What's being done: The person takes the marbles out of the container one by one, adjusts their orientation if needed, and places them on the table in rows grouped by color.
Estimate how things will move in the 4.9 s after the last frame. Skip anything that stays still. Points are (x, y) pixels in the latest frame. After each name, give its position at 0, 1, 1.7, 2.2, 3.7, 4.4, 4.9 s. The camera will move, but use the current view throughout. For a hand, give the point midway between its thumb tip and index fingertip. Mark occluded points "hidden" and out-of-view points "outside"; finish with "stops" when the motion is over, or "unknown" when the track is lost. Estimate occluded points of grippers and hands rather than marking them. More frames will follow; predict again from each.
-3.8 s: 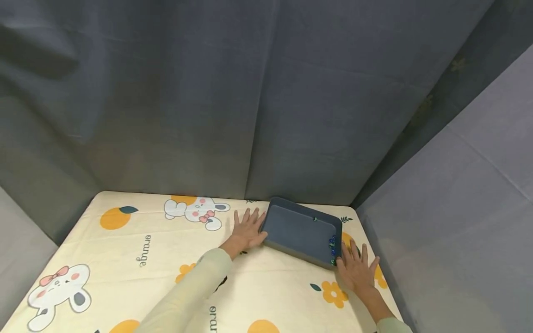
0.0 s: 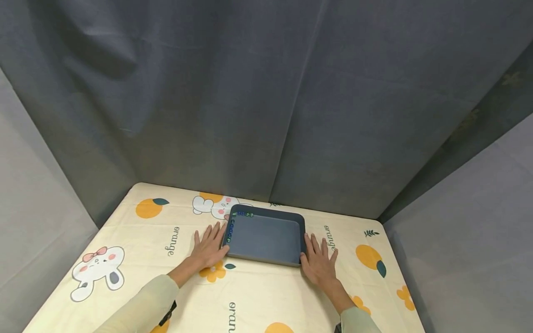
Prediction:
green glass marble: hidden hidden hidden hidden (231, 249) (239, 243) (241, 245)
right hand: (311, 241) (311, 241) (291, 240) (260, 245) (242, 250) (248, 241) (249, 243)

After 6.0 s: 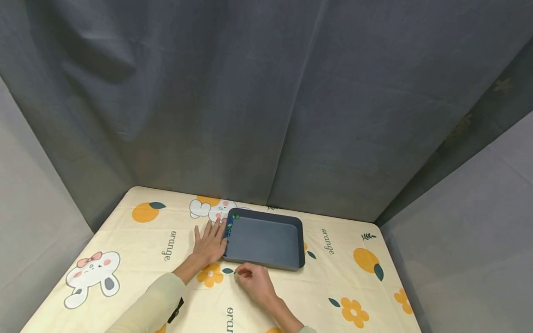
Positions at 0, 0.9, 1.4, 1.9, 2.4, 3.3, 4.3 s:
right hand: (245, 271) (244, 275) (244, 276) (246, 264) (246, 239) (241, 231) (239, 229)

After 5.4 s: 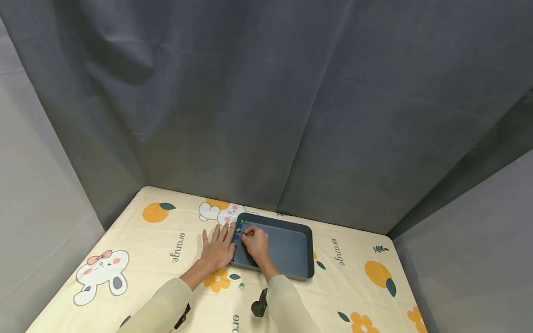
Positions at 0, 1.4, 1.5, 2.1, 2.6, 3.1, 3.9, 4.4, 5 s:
green glass marble: (243, 234) (251, 256) (252, 260) (253, 284) (252, 288) stops
right hand: (252, 233) (259, 255) (260, 258) (262, 283) (261, 286) (261, 287) (260, 287) (260, 286) (262, 271)

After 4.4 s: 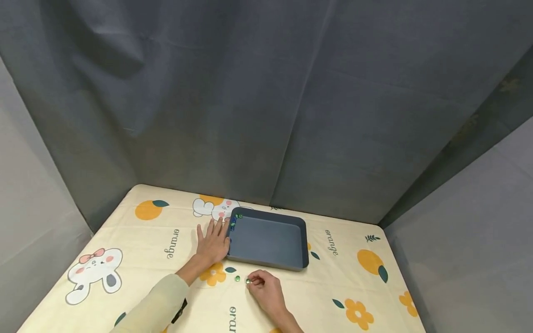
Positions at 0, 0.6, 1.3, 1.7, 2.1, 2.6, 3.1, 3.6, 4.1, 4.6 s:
green glass marble: hidden hidden (233, 224) (233, 224) (233, 224) (234, 224) (236, 224) (247, 228) (257, 241) (258, 269)
right hand: (257, 279) (258, 263) (251, 231) (246, 226) (246, 223) (243, 223) (246, 223) (256, 224) (264, 237) (265, 265)

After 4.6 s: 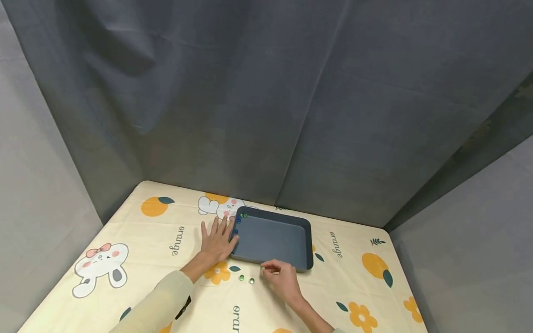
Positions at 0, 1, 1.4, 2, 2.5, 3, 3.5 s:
green glass marble: (262, 269) (261, 280) stops
right hand: (269, 266) (270, 279) (268, 279) (275, 262) (270, 241) (265, 224) (256, 219)

